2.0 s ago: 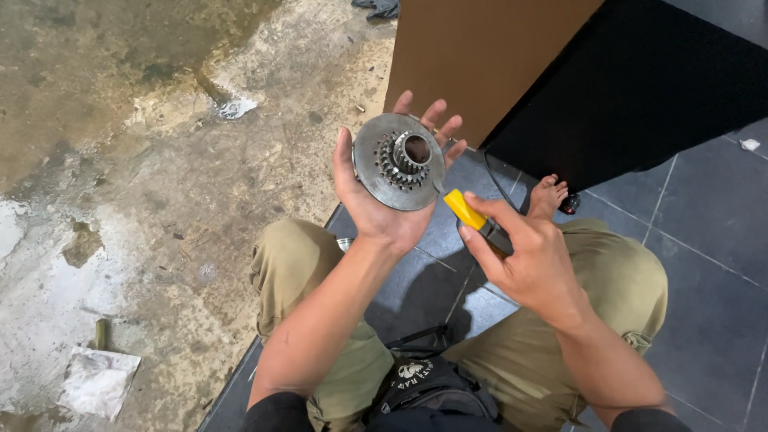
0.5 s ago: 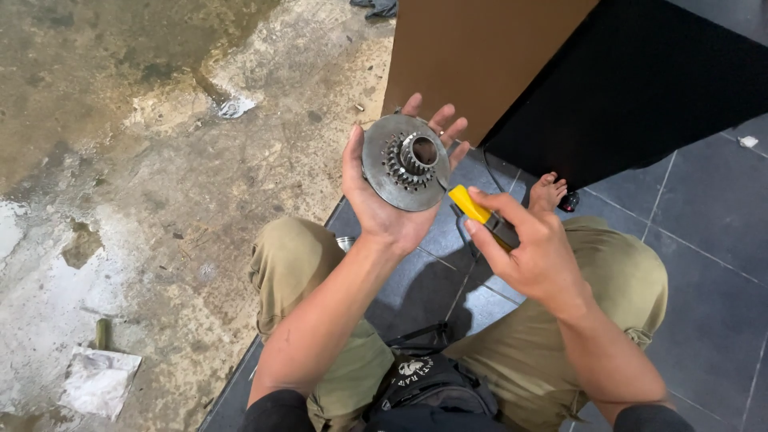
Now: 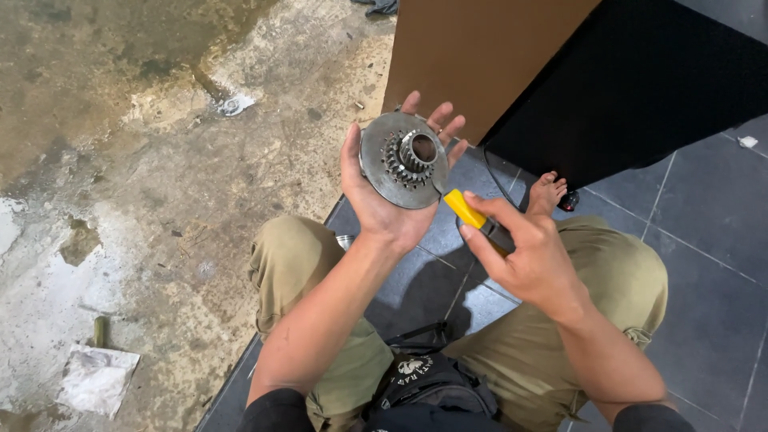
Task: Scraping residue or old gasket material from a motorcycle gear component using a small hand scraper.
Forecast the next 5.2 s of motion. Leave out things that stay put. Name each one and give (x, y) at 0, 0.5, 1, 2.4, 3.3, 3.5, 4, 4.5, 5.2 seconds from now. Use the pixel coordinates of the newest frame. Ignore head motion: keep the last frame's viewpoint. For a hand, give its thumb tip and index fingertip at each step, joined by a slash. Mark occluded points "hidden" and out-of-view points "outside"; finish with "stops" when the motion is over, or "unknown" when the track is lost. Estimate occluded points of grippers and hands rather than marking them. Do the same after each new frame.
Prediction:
yellow and black utility knife: (478, 221) (473, 225) (466, 229) (461, 231) (468, 220) (465, 229) (461, 240) (467, 231) (471, 225)
left hand: (352, 128)/(413, 96) (345, 127)/(406, 101) (347, 128)/(401, 100) (344, 128)/(400, 97) (346, 126)/(396, 102) (346, 129)/(397, 100) (346, 129)/(399, 100) (337, 129)/(395, 114) (340, 129)/(394, 119)
right hand: (471, 232)/(470, 202) (466, 239)/(466, 210) (462, 240)/(460, 209) (454, 242)/(451, 211) (460, 230)/(462, 201) (455, 240)/(455, 211) (456, 253)/(457, 220) (458, 239)/(460, 214) (460, 230)/(457, 209)

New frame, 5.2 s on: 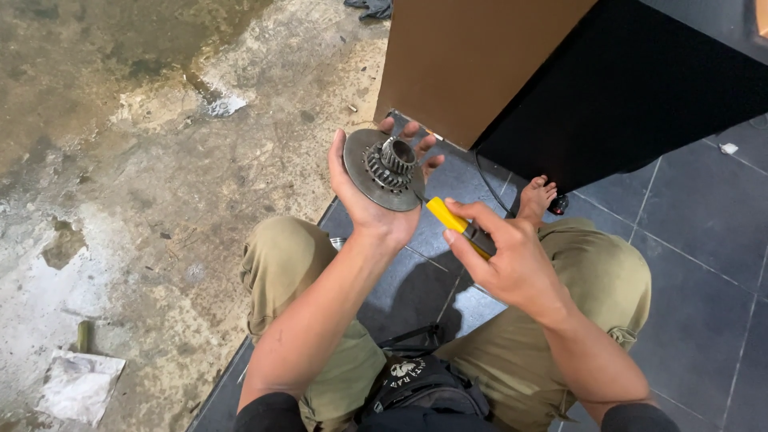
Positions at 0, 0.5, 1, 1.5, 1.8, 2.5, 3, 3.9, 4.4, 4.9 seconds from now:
yellow and black utility knife: (461, 227) (460, 226) (460, 231) (458, 237) (461, 230) (458, 238) (454, 236) (454, 240) stops
right hand: (450, 231)/(447, 211) (448, 231)/(447, 212) (445, 233)/(443, 213) (446, 246)/(445, 227) (450, 244)/(448, 214) (446, 245)/(442, 225) (441, 249)/(440, 230) (438, 251)/(437, 229) (434, 252)/(435, 227) (441, 252)/(440, 226)

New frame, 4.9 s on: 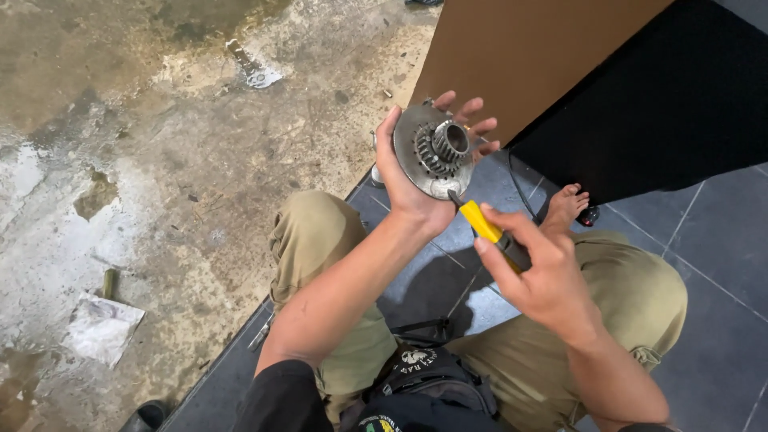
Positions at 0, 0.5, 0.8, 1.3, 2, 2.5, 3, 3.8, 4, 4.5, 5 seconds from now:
yellow and black utility knife: (493, 235) (494, 231) (495, 231) (495, 232) (504, 214) (505, 218) (496, 229) (496, 232) (496, 227) (504, 225) (504, 221)
right hand: (479, 243)/(481, 217) (475, 243)/(480, 217) (478, 240)/(481, 217) (479, 239)/(483, 217) (494, 222)/(500, 195) (490, 223)/(492, 200) (480, 238)/(482, 215) (479, 240)/(480, 217) (480, 239)/(481, 216) (485, 233)/(487, 208) (488, 229)/(491, 204)

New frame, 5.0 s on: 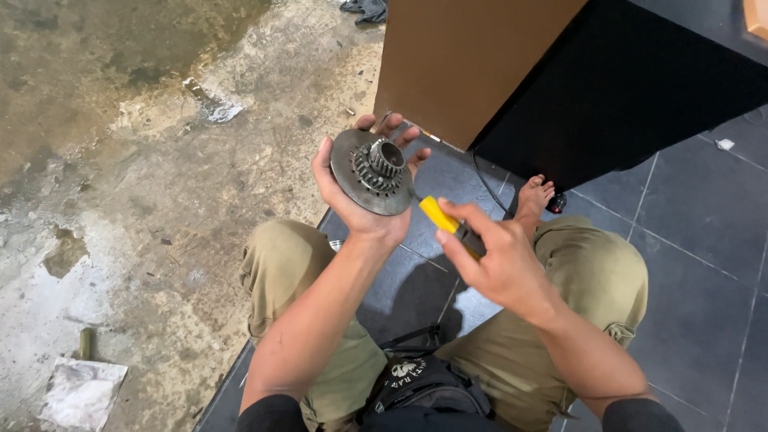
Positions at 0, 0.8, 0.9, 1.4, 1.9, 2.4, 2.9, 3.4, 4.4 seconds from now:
yellow and black utility knife: (452, 227) (451, 233) (447, 245) (447, 245) (449, 247) (448, 242) (451, 234) (455, 228) (453, 227)
left hand: (320, 138)/(367, 119) (317, 142)/(364, 122) (317, 141)/(364, 122) (317, 141)/(366, 113) (319, 141)/(367, 114) (319, 140)/(367, 113) (322, 141)/(369, 115) (324, 143)/(373, 115) (335, 136)/(382, 108)
right hand: (439, 236)/(439, 212) (441, 245)/(440, 213) (433, 258)/(432, 234) (435, 258)/(434, 234) (434, 257)/(433, 234) (431, 257)/(431, 231) (438, 245)/(437, 225) (447, 240)/(444, 208) (444, 237)/(448, 208)

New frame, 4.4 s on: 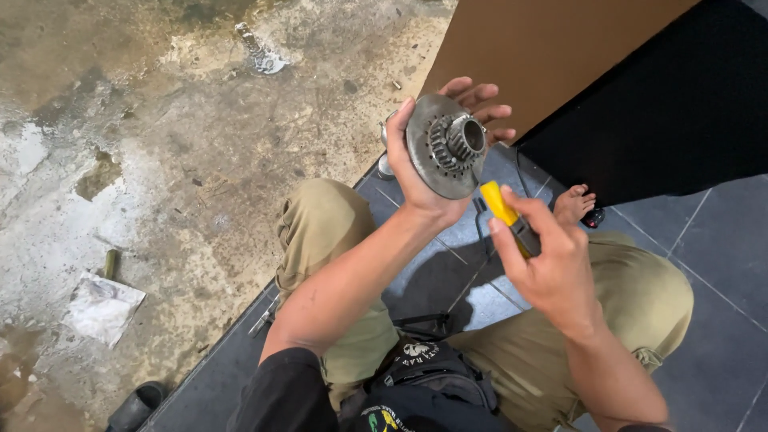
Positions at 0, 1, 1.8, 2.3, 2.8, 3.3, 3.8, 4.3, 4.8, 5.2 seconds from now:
round metal clutch plate with gear: (446, 145) (447, 149) (449, 147) (446, 148) (443, 147) (445, 147) (445, 148) (443, 149) (454, 153) (470, 154)
yellow and black utility knife: (510, 217) (503, 225) (505, 221) (509, 218) (501, 225) (497, 233) (499, 232) (496, 234) (491, 236) (491, 230)
left hand: (408, 102)/(467, 80) (409, 109)/(469, 83) (411, 108)/(470, 82) (410, 108)/(467, 82) (407, 107)/(464, 82) (406, 106)/(467, 82) (402, 105)/(465, 83) (401, 107)/(464, 82) (416, 104)/(477, 93) (431, 100)/(494, 96)
right hand: (498, 225)/(509, 196) (493, 233)/(503, 204) (495, 229)/(502, 197) (497, 225)/(505, 193) (492, 235)/(499, 202) (485, 245)/(490, 215) (484, 239)/(488, 215) (482, 245)/(486, 221) (478, 242)/(481, 218) (479, 235)/(479, 211)

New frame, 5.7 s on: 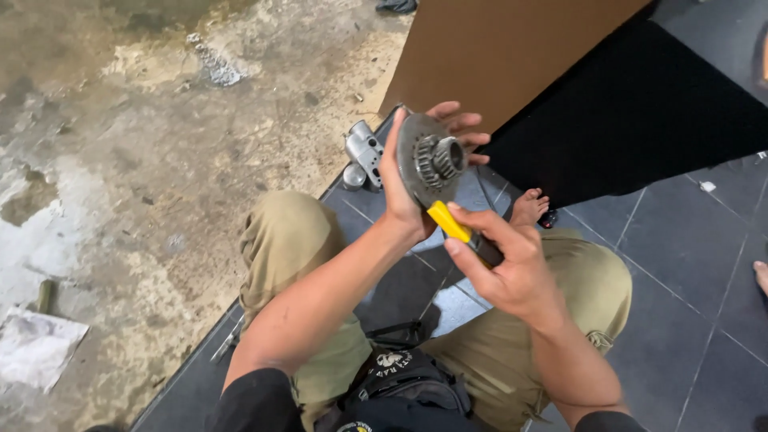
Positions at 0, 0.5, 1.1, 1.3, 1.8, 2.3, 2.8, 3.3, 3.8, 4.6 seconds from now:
round metal clutch plate with gear: (431, 161) (430, 163) (433, 166) (436, 168) (461, 183) (455, 186) (435, 165) (443, 173) (454, 187) (453, 195)
yellow and black utility knife: (463, 234) (465, 225) (467, 226) (520, 203) (505, 182) (504, 189) (476, 238) (465, 223) (507, 186) (496, 193)
left hand: (394, 109)/(453, 104) (392, 115)/(448, 104) (388, 121)/(445, 106) (396, 119)/(454, 109) (431, 135)/(494, 123) (427, 133)/(490, 122) (393, 108)/(461, 95) (409, 115)/(479, 103) (419, 131)/(491, 119) (419, 142)/(489, 132)
right hand: (452, 242)/(450, 217) (452, 230)/(450, 206) (451, 230)/(454, 207) (484, 218)/(511, 179) (470, 194)/(492, 162) (466, 207)/(488, 163) (456, 242)/(454, 218) (448, 230)/(447, 205) (476, 200)/(497, 170) (468, 215)/(481, 169)

